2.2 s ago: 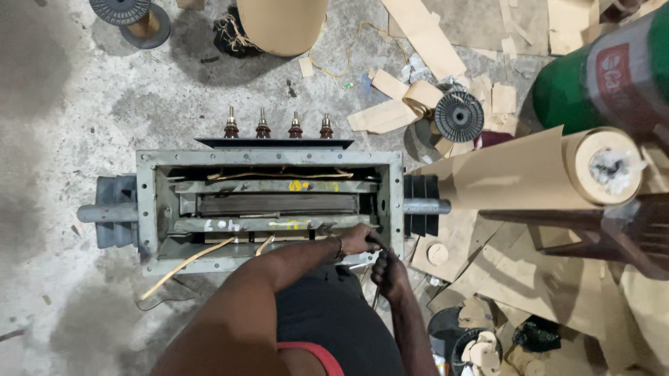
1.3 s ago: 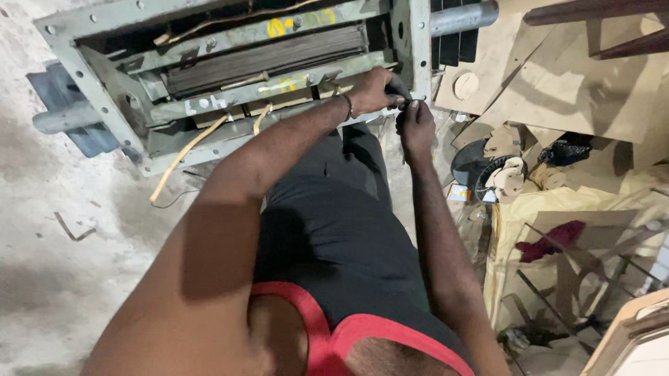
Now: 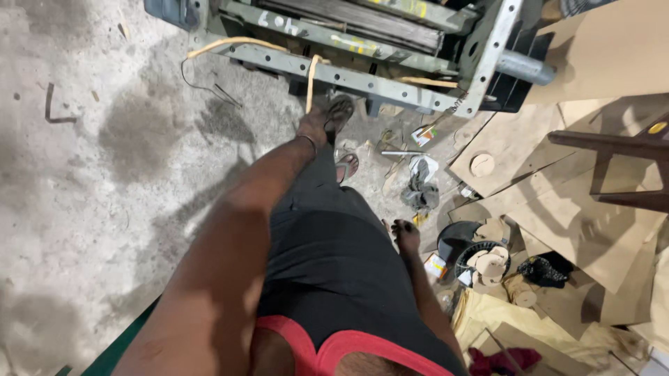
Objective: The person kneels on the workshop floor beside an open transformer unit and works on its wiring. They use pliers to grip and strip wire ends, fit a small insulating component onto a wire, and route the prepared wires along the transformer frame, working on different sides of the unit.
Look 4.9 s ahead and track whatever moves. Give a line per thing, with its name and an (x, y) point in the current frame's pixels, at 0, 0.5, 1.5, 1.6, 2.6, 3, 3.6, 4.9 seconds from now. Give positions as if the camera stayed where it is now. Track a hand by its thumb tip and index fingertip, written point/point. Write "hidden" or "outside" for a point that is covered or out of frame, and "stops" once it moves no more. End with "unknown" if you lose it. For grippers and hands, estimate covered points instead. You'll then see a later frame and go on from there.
dark metal pliers: (398, 232) (380, 150) (384, 139) (388, 141) (373, 157) (382, 149) (372, 147) (371, 157)
paper-wrapped lead wire: (310, 81) (319, 62) (327, 51) (328, 50) (323, 66) (324, 60) (322, 68) (325, 68)
left hand: (320, 133)/(319, 127) (341, 113)/(345, 100) (385, 110)/(400, 111) (387, 112)/(402, 112) (388, 120)/(395, 117) (376, 119)/(388, 121) (386, 127)/(393, 127) (381, 121)/(392, 123)
right hand: (396, 206)/(390, 209) (345, 153)/(376, 119) (392, 143)/(376, 141) (392, 141)/(385, 142) (399, 134)/(385, 135) (399, 138)/(386, 144) (396, 132)/(378, 135) (400, 136)/(379, 141)

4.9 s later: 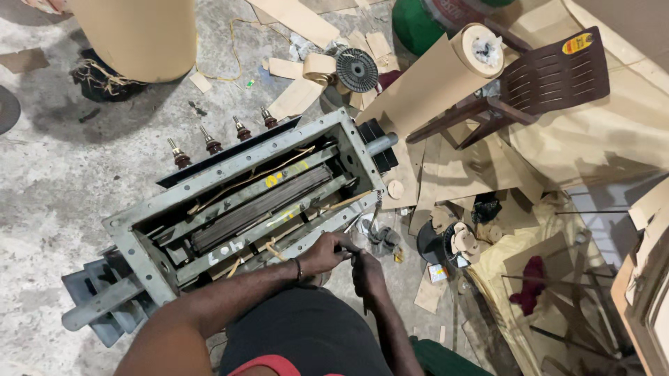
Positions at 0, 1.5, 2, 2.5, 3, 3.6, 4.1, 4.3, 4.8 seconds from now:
dark metal pliers: (361, 277) (359, 253) (355, 258) (362, 269) (355, 263) (356, 251) (353, 247) (348, 266) (348, 261)
paper-wrapped lead wire: (277, 253) (273, 249) (268, 241) (273, 245) (271, 248) (273, 244) (274, 242) (271, 245) (270, 247)
left hand: (351, 255)/(358, 251) (348, 250)/(351, 244) (342, 237)/(348, 230) (353, 242)/(355, 237) (348, 244)/(349, 240) stops
right hand: (363, 250)/(355, 263) (354, 249)/(350, 251) (354, 234)/(348, 242) (361, 240)/(354, 249) (357, 243)/(353, 253) (356, 240)/(350, 248) (353, 239)/(349, 244) (352, 239)/(347, 250) (348, 242)/(344, 251)

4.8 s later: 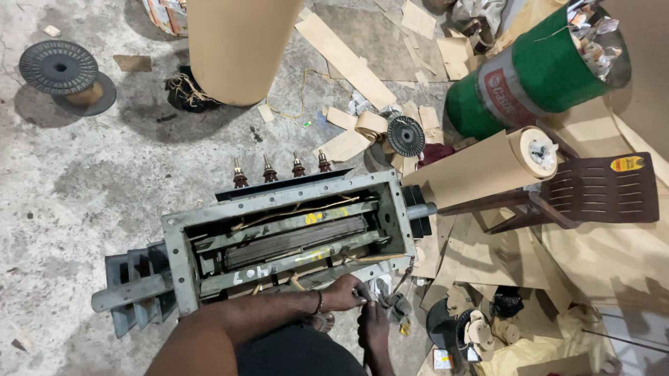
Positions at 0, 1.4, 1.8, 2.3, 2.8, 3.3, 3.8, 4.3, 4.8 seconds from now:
dark metal pliers: (366, 322) (370, 311) (364, 321) (362, 319) (367, 311) (366, 308) (370, 307) (365, 313) (365, 314)
right hand: (371, 301)/(365, 309) (369, 305)/(366, 307) (372, 303)/(362, 310) (370, 297)/(359, 305) (370, 301)/(361, 301) (370, 297)/(359, 305) (369, 299)/(372, 295) (375, 297)/(364, 306) (371, 298)/(363, 306)

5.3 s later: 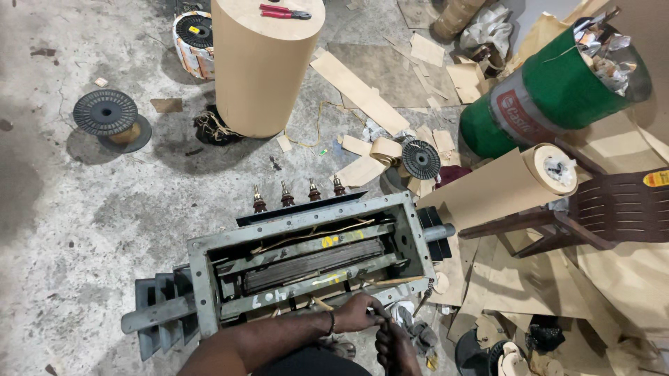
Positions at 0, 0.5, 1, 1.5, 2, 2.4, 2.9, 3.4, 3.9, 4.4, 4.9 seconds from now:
dark metal pliers: (385, 336) (383, 336) (382, 337) (382, 330) (381, 323) (382, 347) (378, 352) (378, 327) (383, 326) (377, 337) (375, 338)
left hand: (383, 322)/(383, 317) (380, 321)/(385, 315) (379, 322)/(384, 317) (371, 323)/(378, 318) (372, 316)/(377, 313) (374, 314)/(378, 312) (373, 316)/(373, 313) (371, 318)/(374, 314) (374, 319)/(378, 315) (376, 326)/(378, 323) (372, 330)/(378, 326)
right hand: (391, 319)/(383, 326) (388, 319)/(379, 324) (389, 319)/(384, 328) (385, 320)/(380, 326) (381, 318)/(380, 322) (385, 316)/(377, 325) (381, 313)/(376, 324) (381, 316)/(378, 320) (385, 316)/(381, 321) (381, 316)/(375, 324) (382, 313)/(370, 316)

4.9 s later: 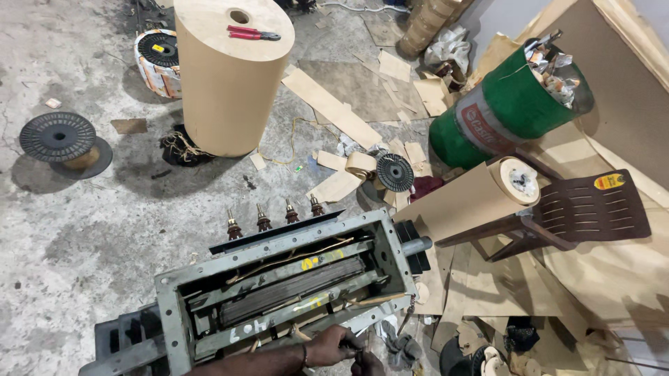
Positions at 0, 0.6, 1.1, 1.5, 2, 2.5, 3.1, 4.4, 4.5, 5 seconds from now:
dark metal pliers: (359, 361) (359, 355) (361, 346) (362, 351) (358, 360) (357, 362) (350, 371) (363, 372) (359, 346) (354, 375)
left hand: (356, 354)/(361, 349) (354, 346)/(359, 344) (353, 340)/(358, 338) (357, 336)/(359, 335) (352, 344)/(357, 340) (352, 337)/(355, 336) (349, 341)/(349, 338) (352, 339)/(354, 336) (351, 339)/(353, 334) (347, 343)/(347, 340)
right hand: (364, 335)/(353, 338) (364, 334)/(355, 336) (359, 338)/(359, 336) (367, 329)/(358, 337) (361, 336)/(355, 348) (360, 335)/(352, 345) (357, 334)/(348, 344) (361, 336)/(354, 346) (360, 336)/(355, 342) (352, 342)/(346, 351)

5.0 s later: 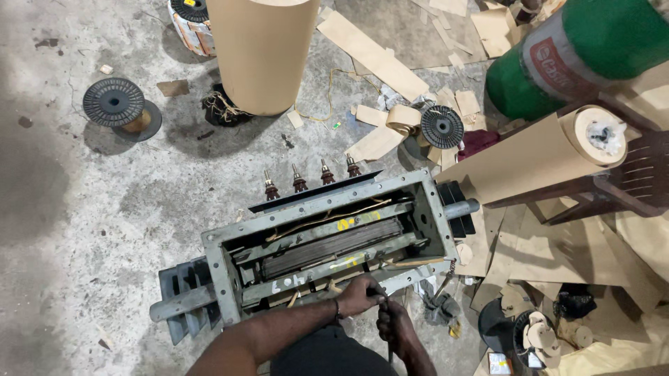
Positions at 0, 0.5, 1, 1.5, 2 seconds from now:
dark metal pliers: (389, 329) (387, 309) (388, 296) (398, 325) (402, 338)
paper-wrapped lead wire: (334, 288) (334, 288) (332, 283) (335, 285) (369, 306)
left hand: (383, 300)/(383, 297) (383, 298)/(382, 294) (386, 286)/(387, 284) (392, 283)/(392, 279) (301, 297)/(288, 285)
right hand: (388, 298)/(381, 306) (387, 298)/(384, 300) (388, 288)/(386, 292) (387, 278)/(384, 290) (402, 304)/(398, 303)

